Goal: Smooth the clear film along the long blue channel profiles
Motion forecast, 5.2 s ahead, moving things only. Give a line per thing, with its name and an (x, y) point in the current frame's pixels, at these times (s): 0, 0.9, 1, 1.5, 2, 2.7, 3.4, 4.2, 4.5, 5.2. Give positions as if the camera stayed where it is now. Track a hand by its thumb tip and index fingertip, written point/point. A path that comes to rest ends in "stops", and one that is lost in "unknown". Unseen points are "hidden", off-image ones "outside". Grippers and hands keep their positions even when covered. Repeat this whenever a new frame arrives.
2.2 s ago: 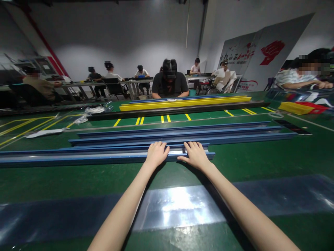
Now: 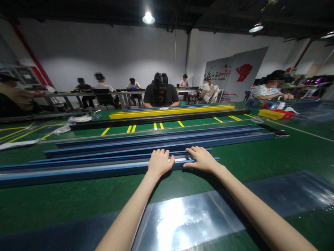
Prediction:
clear plastic film strip: (133, 165) (133, 165) (133, 165) (133, 165) (133, 165) (133, 162) (143, 159) (155, 157) (159, 158) (165, 157)
left hand: (172, 155)/(168, 155) (173, 155)/(169, 150) (173, 154)/(169, 150) (182, 180)/(180, 180) (183, 209)/(181, 197) (174, 172)/(178, 175) (165, 163)/(168, 160) (162, 154)/(167, 146) (172, 161)/(172, 148) (171, 164)/(173, 152)

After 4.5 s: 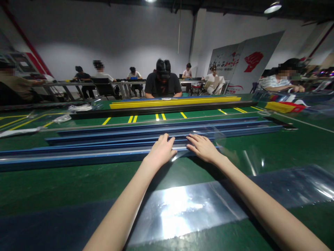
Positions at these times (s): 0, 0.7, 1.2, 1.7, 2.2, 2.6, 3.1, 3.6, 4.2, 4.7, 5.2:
clear plastic film strip: (162, 148) (168, 147) (170, 147) stops
left hand: (175, 152)/(175, 139) (173, 154)/(175, 142) (181, 158)/(178, 141) (182, 158)/(177, 141) (183, 154)/(178, 142) (177, 154)/(173, 141) (174, 152)/(170, 143) (182, 153)/(178, 143) (174, 146)/(167, 144) (180, 149)/(179, 143) (172, 146)/(167, 146)
right hand: (187, 146)/(186, 138) (198, 139)/(204, 139) (193, 142)/(192, 140) (200, 140)/(202, 138) (194, 145)/(197, 139) (190, 147)/(193, 141) (198, 144)/(200, 139) (185, 147)/(190, 141) (195, 141)/(199, 141) (184, 148)/(183, 143) (195, 141)/(197, 140)

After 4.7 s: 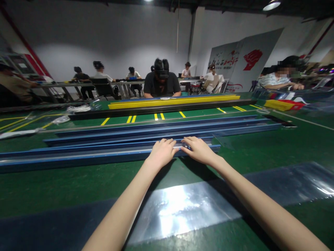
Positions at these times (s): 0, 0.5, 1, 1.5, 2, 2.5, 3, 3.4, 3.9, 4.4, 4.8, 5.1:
left hand: (178, 148)/(177, 143) (170, 145)/(166, 146) (170, 146)/(164, 145) (174, 148)/(168, 144) (175, 148)/(169, 144) (169, 145)/(162, 144) (177, 149)/(173, 145) (168, 145)/(164, 145) (175, 145)/(174, 143) (174, 146)/(172, 146) (169, 143)/(166, 144) (174, 145)/(173, 144)
right hand: (182, 147)/(182, 143) (194, 140)/(196, 139) (194, 141)/(198, 142) (192, 143)/(194, 140) (191, 142)/(195, 142) (191, 142)/(194, 142) (187, 143)/(188, 142) (193, 139)/(196, 140) (187, 143)/(188, 143) (192, 139)/(193, 141) (190, 142)/(191, 143) (185, 145)/(186, 145)

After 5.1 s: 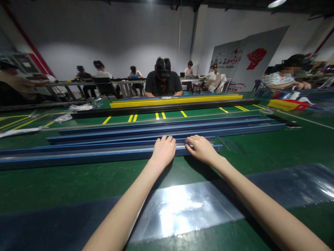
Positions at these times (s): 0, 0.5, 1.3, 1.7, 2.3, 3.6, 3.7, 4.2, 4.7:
clear plastic film strip: (169, 147) (168, 147) (168, 147) (166, 147) (165, 147) (144, 149) stops
long blue channel profile: (112, 155) (112, 155) (112, 155) (112, 155) (112, 155) (117, 155) (118, 155) (121, 156) (125, 154)
left hand: (176, 145)/(174, 143) (174, 144)/(170, 145) (178, 147)/(177, 144) (175, 145)/(173, 145) (178, 146)/(173, 145) (187, 156)/(189, 147) (188, 156)/(189, 148) (188, 154)/(188, 151) (193, 151)/(189, 153)
right hand: (187, 145)/(187, 145) (191, 140)/(192, 141) (185, 145)/(185, 145) (187, 144)/(187, 144) (190, 142)/(191, 144) (219, 136)/(214, 137) (219, 137)/(215, 138) (216, 140)/(215, 139) (216, 141)/(215, 139)

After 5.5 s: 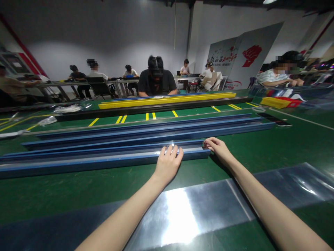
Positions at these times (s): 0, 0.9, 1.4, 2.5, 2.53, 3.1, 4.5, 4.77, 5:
right hand: (205, 140)/(206, 144) (204, 141)/(206, 145) (204, 141)/(205, 145) (204, 144)/(205, 148) stops

